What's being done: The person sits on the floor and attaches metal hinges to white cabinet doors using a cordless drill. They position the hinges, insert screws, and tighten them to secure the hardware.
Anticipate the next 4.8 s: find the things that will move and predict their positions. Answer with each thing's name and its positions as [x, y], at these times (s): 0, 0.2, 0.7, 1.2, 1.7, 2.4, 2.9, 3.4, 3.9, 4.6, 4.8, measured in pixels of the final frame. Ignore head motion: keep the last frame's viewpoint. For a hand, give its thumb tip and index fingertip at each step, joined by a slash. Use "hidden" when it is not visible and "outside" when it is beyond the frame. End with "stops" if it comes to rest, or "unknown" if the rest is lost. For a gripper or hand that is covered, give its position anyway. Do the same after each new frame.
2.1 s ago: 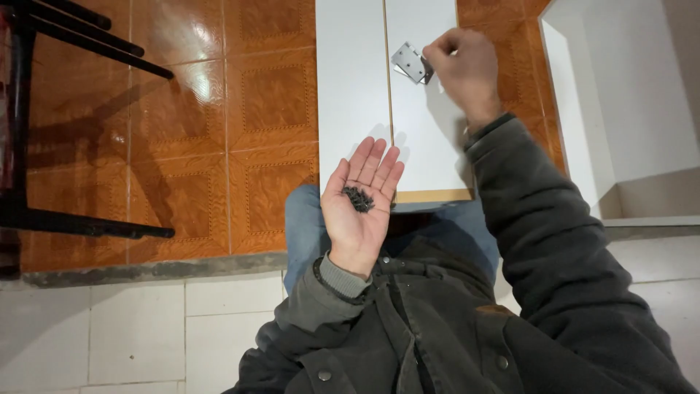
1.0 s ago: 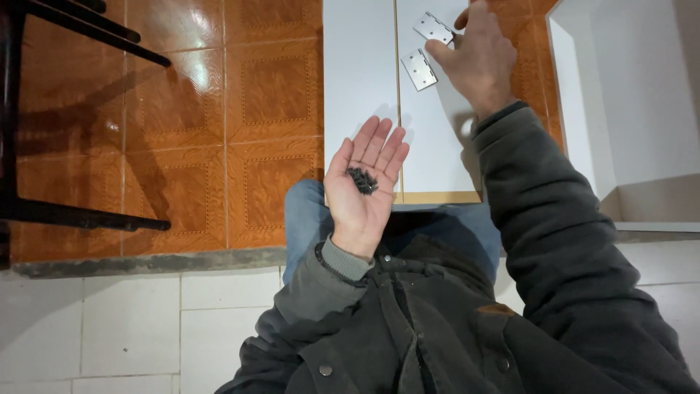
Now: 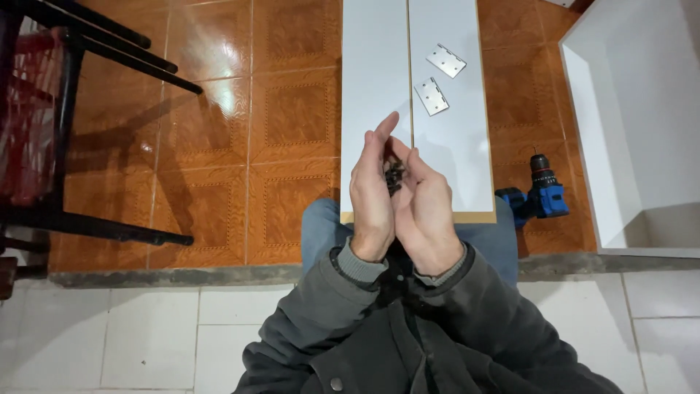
bunch of small black screws: [394, 175] [393, 174] [407, 176] [404, 185] [405, 174] hidden hidden hidden [390, 28] stops
left hand: [368, 139]/[395, 118] [360, 132]/[393, 109] [391, 162]/[402, 145] [383, 174]/[396, 164] [388, 152]/[387, 144] [320, 161]/[321, 153] [312, 175]/[311, 167] [291, 180]/[289, 175] [301, 180]/[297, 163] [389, 155]/[389, 152] [388, 158]/[389, 150]
right hand: [419, 153]/[385, 142] [418, 151]/[385, 141] [423, 149]/[397, 143] [425, 154]/[394, 155] [426, 147]/[392, 146] [379, 18]/[372, 12] [383, 19]/[375, 12] [375, 17]/[375, 6] [476, 14]/[460, 3] [525, 232]/[556, 222] [525, 207]/[538, 203]

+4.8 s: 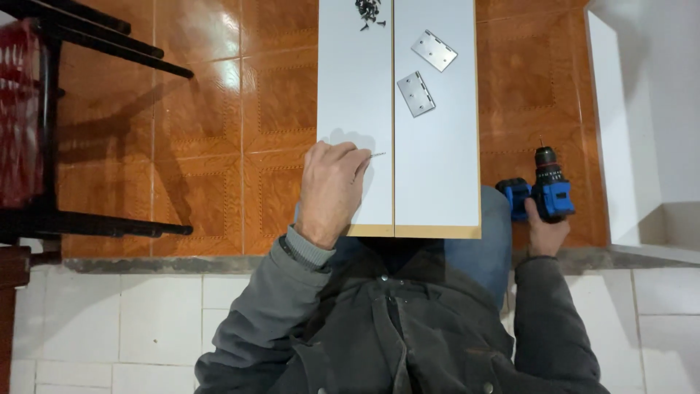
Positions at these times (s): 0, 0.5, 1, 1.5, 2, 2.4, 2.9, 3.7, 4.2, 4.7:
thin twist drill bit: [375, 155] [378, 157] [370, 161] [370, 161] [370, 161] [370, 161] [370, 161] [379, 159] [359, 178] [358, 241]
silver screwdriver bit: [541, 142] [569, 136] [456, 277] [344, 316] [365, 263] [370, 232] [375, 204] [368, 197] stops
blue and black cordless drill: [551, 192] [639, 189] outside outside outside outside outside outside outside outside
left hand: [365, 163]/[366, 154] [368, 165]/[368, 151] [474, 261]/[483, 194] [446, 287]/[443, 255] [447, 267]/[435, 230] [398, 222]/[421, 211] [384, 195]/[376, 189] [369, 159]/[368, 155] [355, 179]/[366, 170] [353, 228]/[368, 230]
right hand: [528, 200]/[543, 195] [620, 194]/[620, 186] [534, 296]/[496, 272] [455, 289]/[417, 294] [450, 277]/[412, 291] [459, 271]/[415, 272] [499, 306]/[459, 272] [471, 290]/[439, 260] [432, 281]/[412, 246] [424, 292]/[399, 292]

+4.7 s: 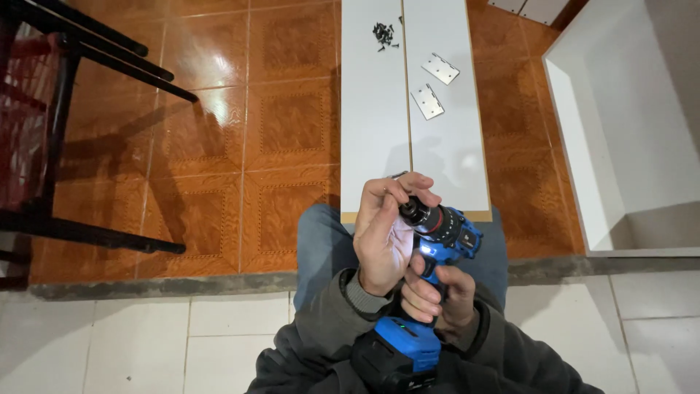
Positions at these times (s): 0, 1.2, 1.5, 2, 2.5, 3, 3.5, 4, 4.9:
thin twist drill bit: [397, 200] [408, 205] [409, 204] [394, 215] [399, 220] [409, 223] [517, 103] [546, 90] [480, 116]
silver screwdriver bit: [398, 175] [398, 175] [398, 175] [398, 175] [398, 175] [398, 175] [404, 171] [406, 174] [413, 156]
blue and black cordless drill: [437, 247] [443, 242] [444, 240] [437, 251] [444, 254] [456, 256] [602, 189] [565, 168] [478, 153]
left hand: [387, 196]/[402, 196] [399, 199]/[410, 199] [402, 201]/[411, 198] [453, 241]/[443, 223] [463, 251]/[449, 234] [481, 256]/[465, 232] [404, 190]/[399, 178] [397, 182]/[395, 173] [404, 166]/[400, 158]
right hand: [442, 268]/[419, 269] [444, 268]/[424, 271] [445, 268]/[425, 269] [440, 278]/[424, 280] [448, 287]/[432, 288] [457, 291]/[430, 287] [545, 222]/[548, 207] [524, 169]/[534, 159] [451, 167]/[454, 163]

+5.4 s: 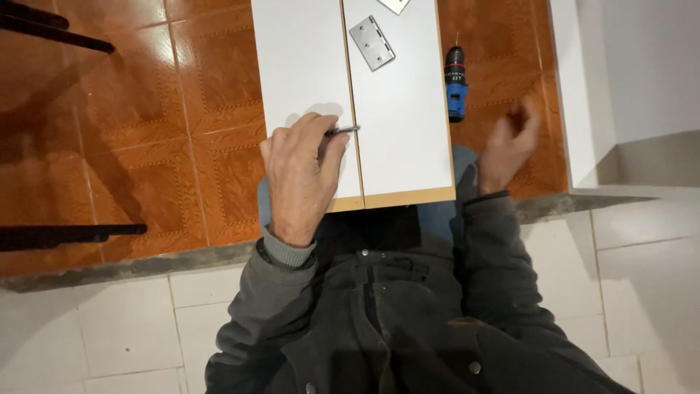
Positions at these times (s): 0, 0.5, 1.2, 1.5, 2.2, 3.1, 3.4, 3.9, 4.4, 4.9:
silver metal butt hinge: [372, 43] [371, 39] [407, 85] [478, 123] [464, 124] [373, 219] [367, 223] [350, 217] [362, 231] [369, 227]
silver screwdriver bit: [342, 130] [339, 133] [320, 73] stops
white cabinet door panel: [307, 102] [307, 102] [307, 102] [307, 102] [327, 122] [317, 85] stops
white cabinet door panel: [399, 102] [399, 102] [399, 102] [399, 102] [414, 113] [407, 74] stops
left hand: [345, 141]/[333, 120] [331, 142]/[322, 126] [308, 82]/[306, 79] [284, 116]/[264, 90] [305, 177]/[315, 165] [350, 229]/[353, 198] [346, 217]/[351, 202] [366, 233]/[343, 178] [366, 242]/[369, 210] [355, 229]/[368, 206]
right hand: [499, 119]/[519, 96] [371, 61]/[393, 33] [419, 102]/[430, 86] [478, 130]/[493, 127] [447, 141]/[452, 142] [405, 241]/[391, 228] [380, 258]/[376, 223] [364, 246]/[364, 220] [368, 275]/[353, 211] [387, 271]/[367, 201]

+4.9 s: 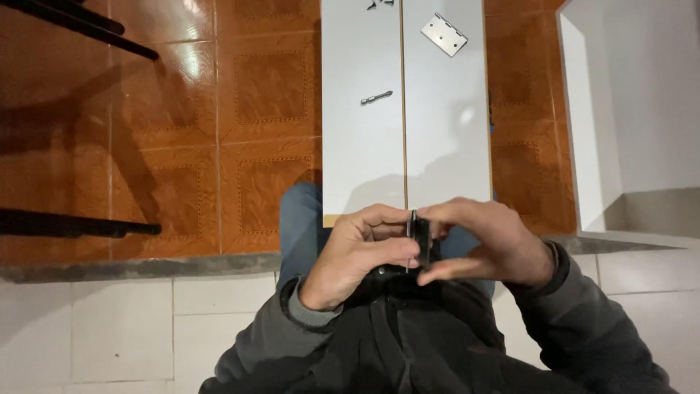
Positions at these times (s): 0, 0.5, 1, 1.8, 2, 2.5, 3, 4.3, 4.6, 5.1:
silver metal butt hinge: [418, 241] [418, 193] [410, 171] stops
white cabinet door panel: [363, 113] [363, 113] [363, 113] [363, 113] [363, 113] [363, 113] [363, 73] [363, 81] [362, 119] [364, 118]
white cabinet door panel: [446, 112] [446, 112] [446, 112] [446, 112] [446, 112] [446, 112] [444, 88] [446, 91] [448, 123] [446, 119]
left hand: [407, 240]/[419, 221] [399, 192]/[400, 167] [371, 193]/[365, 169] [289, 190]/[285, 173] [288, 168]/[285, 151] [298, 76]/[314, 70] outside outside outside [354, 175]/[328, 123]
right hand: [433, 284]/[422, 215] [437, 200]/[427, 170] [441, 153]/[443, 126] outside outside [485, 5]/[476, 13] [438, 66]/[432, 69] [433, 67]/[426, 72] [459, 81]/[449, 85] [454, 181]/[451, 152]

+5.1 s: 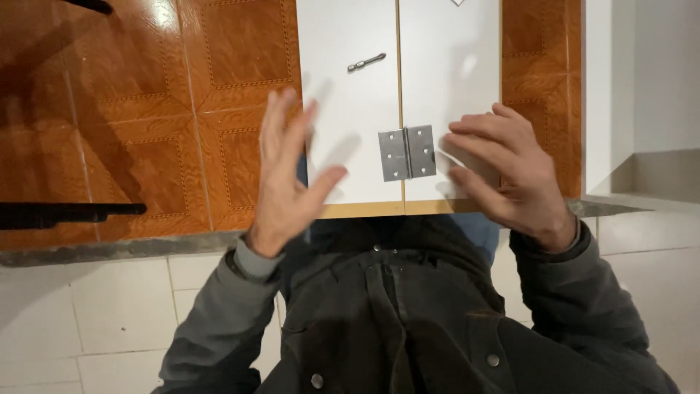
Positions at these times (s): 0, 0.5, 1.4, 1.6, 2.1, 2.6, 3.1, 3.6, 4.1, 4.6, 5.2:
silver metal butt hinge: [407, 153] [406, 156] [406, 156] [406, 156] [406, 156] [406, 159] [405, 147] [404, 139] stops
left hand: [342, 165]/[308, 104] [388, 195]/[376, 142] [387, 182]/[380, 132] [380, 185]/[380, 131] [378, 187]/[379, 133] [377, 187]/[378, 135] [378, 177]/[378, 125] [378, 169]/[377, 116] [379, 165]/[378, 111] [376, 168]/[378, 115] [376, 168]/[378, 117]
right hand: [457, 169]/[455, 136] [426, 189]/[423, 133] [419, 191]/[421, 135] [420, 191]/[422, 136] [422, 185]/[420, 133] [423, 189]/[423, 136] [425, 176]/[424, 123] [425, 166]/[422, 113] stops

